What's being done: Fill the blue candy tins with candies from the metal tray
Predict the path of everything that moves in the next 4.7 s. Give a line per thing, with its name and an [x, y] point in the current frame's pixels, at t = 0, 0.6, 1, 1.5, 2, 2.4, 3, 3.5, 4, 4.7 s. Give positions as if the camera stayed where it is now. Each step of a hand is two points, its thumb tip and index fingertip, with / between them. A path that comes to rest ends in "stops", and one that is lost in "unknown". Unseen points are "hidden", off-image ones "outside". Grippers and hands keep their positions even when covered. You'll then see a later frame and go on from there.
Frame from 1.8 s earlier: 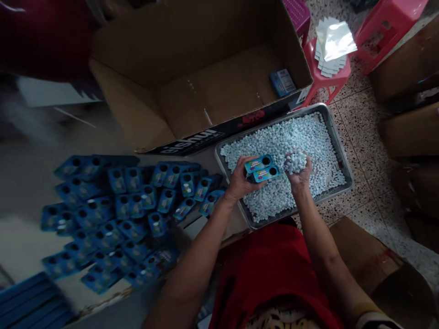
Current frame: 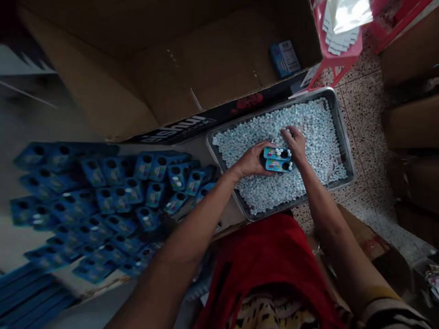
blue candy tin: [277, 154] [255, 163] [252, 161] [243, 155] [238, 155] [250, 161] [248, 160] [242, 163] [245, 170] [250, 168]
blue candy tin: [279, 165] [261, 173] [258, 172] [253, 164] [248, 165] [256, 172] [256, 170] [251, 175] [251, 181] [255, 178]
handful of pale blue candies: [276, 167] [277, 166] [261, 156] [274, 150] [282, 147] [265, 154] [259, 156] hidden hidden hidden
left hand: [272, 174]/[276, 150] [251, 180]/[252, 157] [255, 180]/[249, 156] [256, 167]/[239, 146] [247, 172]/[235, 152] [253, 181]/[249, 157] [254, 173]/[250, 153] [254, 181]/[243, 156] [251, 186]/[242, 164] [252, 188]/[245, 164]
right hand: [281, 127]/[281, 131] [286, 147]/[278, 155] [268, 138]/[256, 147] [267, 190]/[264, 176] [273, 143]/[276, 141] [273, 134]/[265, 145] [280, 140]/[268, 156] [272, 139]/[277, 131] [273, 146]/[277, 152] [248, 131]/[255, 158]

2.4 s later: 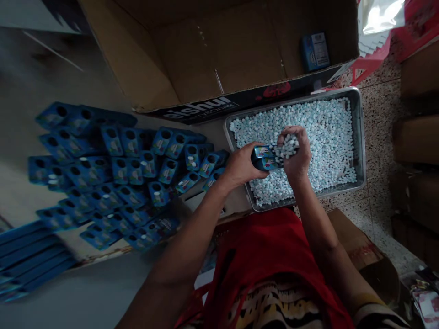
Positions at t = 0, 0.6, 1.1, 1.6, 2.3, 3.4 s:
blue candy tin: [265, 152] [265, 151] [260, 152] [259, 160] [265, 159] [178, 229]
blue candy tin: [270, 164] [271, 162] [266, 166] [264, 172] [269, 169] [195, 224]
left hand: [266, 172]/[265, 148] [268, 165]/[268, 144] [269, 172]/[261, 146] [263, 177]/[258, 154] [264, 179]/[261, 154] [198, 223]/[170, 227]
right hand: [301, 127]/[289, 138] [310, 133]/[291, 148] [291, 133]/[296, 126] [291, 140]/[293, 147] [279, 120]/[277, 149] [235, 201]/[240, 195]

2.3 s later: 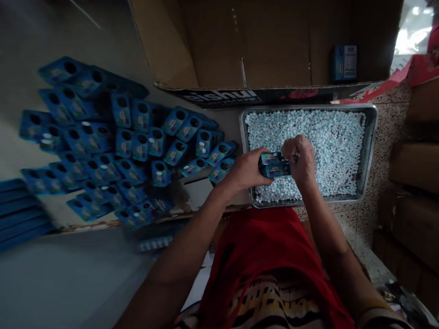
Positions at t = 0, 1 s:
blue candy tin: [274, 159] [174, 214]
blue candy tin: [276, 170] [192, 211]
left hand: [271, 178]/[271, 154] [195, 211]/[165, 210]
right hand: [306, 128]/[294, 153] [239, 196]/[243, 191]

